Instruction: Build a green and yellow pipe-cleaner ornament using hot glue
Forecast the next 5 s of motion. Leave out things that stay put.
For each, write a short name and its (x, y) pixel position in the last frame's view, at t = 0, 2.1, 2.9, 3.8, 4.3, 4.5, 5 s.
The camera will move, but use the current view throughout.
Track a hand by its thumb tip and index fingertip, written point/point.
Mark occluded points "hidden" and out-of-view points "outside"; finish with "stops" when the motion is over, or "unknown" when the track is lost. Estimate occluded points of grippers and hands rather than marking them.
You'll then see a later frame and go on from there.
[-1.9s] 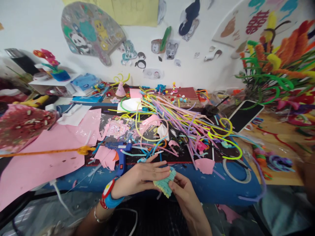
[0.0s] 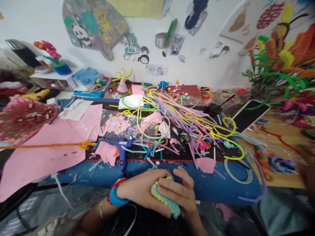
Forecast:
green and yellow pipe-cleaner wedge ornament: (165, 198) (163, 175) (165, 181) (175, 178) (176, 164) (177, 163) (183, 167)
left hand: (172, 227)/(174, 188) (158, 164)/(174, 175) (159, 180)/(166, 168) (162, 186)/(166, 165) (153, 139)/(160, 134) (161, 140)/(167, 137) (182, 169)/(195, 167)
right hand: (168, 200)/(158, 190) (162, 181)/(161, 171) (162, 184)/(163, 177) (177, 179)/(180, 176) (181, 168)/(180, 162) (183, 168)/(181, 159) (191, 171)/(190, 159)

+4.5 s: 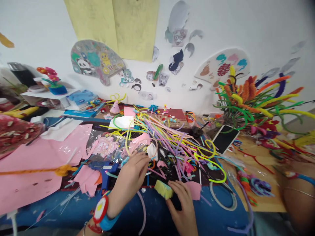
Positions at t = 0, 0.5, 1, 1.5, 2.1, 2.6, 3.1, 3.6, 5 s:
green and yellow pipe-cleaner wedge ornament: (164, 189) (170, 193) (165, 184) (160, 187) (157, 189) (156, 189) (156, 190) (154, 189) (162, 184)
left hand: (148, 164)/(154, 160) (168, 196)/(180, 193) (163, 188)/(168, 183) (152, 190)/(158, 185) (148, 194)/(156, 188) (152, 196)/(155, 189) (152, 194)/(155, 190) (149, 195)/(162, 192) (157, 190)/(165, 180)
right hand: (170, 195)/(168, 184) (177, 198)/(175, 184) (194, 180)/(190, 174) (184, 159)/(179, 156) (150, 131)/(153, 128) unknown

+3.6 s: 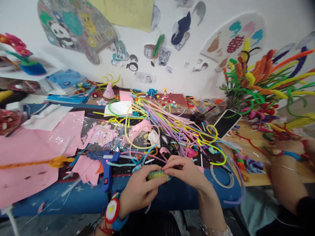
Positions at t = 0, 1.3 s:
green and yellow pipe-cleaner wedge ornament: (158, 176) (167, 170)
left hand: (154, 181)/(167, 178) (162, 176)/(169, 166)
right hand: (163, 170)/(161, 171) (174, 118)/(172, 120)

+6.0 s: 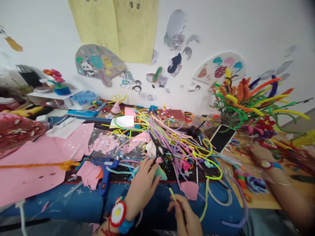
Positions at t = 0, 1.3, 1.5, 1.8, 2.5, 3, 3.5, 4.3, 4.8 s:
green and yellow pipe-cleaner wedge ornament: (160, 173) (156, 181) (154, 181) (156, 185) (161, 192) (162, 193) (160, 196) (164, 208) (158, 203)
pale yellow pipe cleaner: (205, 206) (203, 200) (201, 199) (194, 202) (191, 217) (190, 220) (188, 224) outside (183, 213)
left hand: (157, 175)/(161, 165) (153, 191)/(156, 180) (152, 189)/(157, 179) (154, 186)/(155, 177) (156, 201)/(156, 195) (156, 207)/(156, 202) (155, 208)/(155, 205) (159, 215)/(162, 189) (164, 204)/(162, 191)
right hand: (176, 202)/(170, 199) (163, 183)/(160, 176) (161, 180)/(158, 174) (154, 190)/(156, 174) (155, 200)/(161, 180) (159, 202)/(165, 182) (159, 206)/(165, 186) (165, 216)/(171, 198) (162, 226)/(174, 185)

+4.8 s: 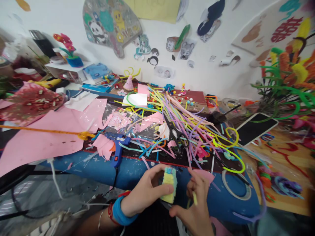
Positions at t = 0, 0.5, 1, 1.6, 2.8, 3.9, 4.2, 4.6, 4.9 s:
green and yellow pipe-cleaner wedge ornament: (169, 185) (171, 184) (170, 184) (168, 185) (170, 176) (168, 168) (171, 168) (168, 165) (168, 165)
pale yellow pipe cleaner: (195, 199) (181, 206) (180, 212) (176, 197) (185, 181) (180, 175) (185, 174) (178, 174) (173, 177)
left hand: (176, 188)/(174, 174) (179, 196)/(178, 177) (177, 191)/(181, 176) (171, 187)/(181, 181) (175, 175)/(177, 167) (174, 172)/(178, 163) (177, 176)/(183, 168) (179, 175)/(179, 175) (177, 176)/(172, 178)
right hand: (171, 206)/(187, 170) (185, 185)/(183, 189) (180, 186)/(178, 190) (177, 191)/(174, 192) (184, 183)/(184, 182) (183, 178)/(181, 178) (188, 178)/(186, 179) (180, 178)/(178, 181) (176, 183)/(172, 184)

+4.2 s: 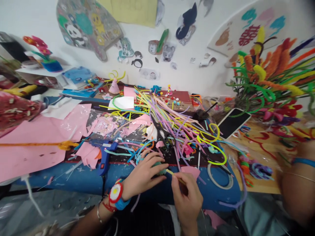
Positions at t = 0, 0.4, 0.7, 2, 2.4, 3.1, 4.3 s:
pale yellow pipe cleaner: (171, 173) (163, 175) (158, 178) (151, 208) (155, 205) (155, 199) (157, 181)
left hand: (165, 176)/(170, 167) (163, 175)/(164, 175) (161, 177)/(157, 179) (151, 214)/(153, 208) (155, 209)/(156, 202) (158, 200)/(157, 202) (158, 177)/(155, 183)
right hand: (174, 177)/(172, 178) (166, 178)/(164, 181) (161, 184)/(157, 186) (154, 199)/(151, 200) (157, 195)/(155, 196) (164, 194)/(158, 191) (159, 188)/(156, 181)

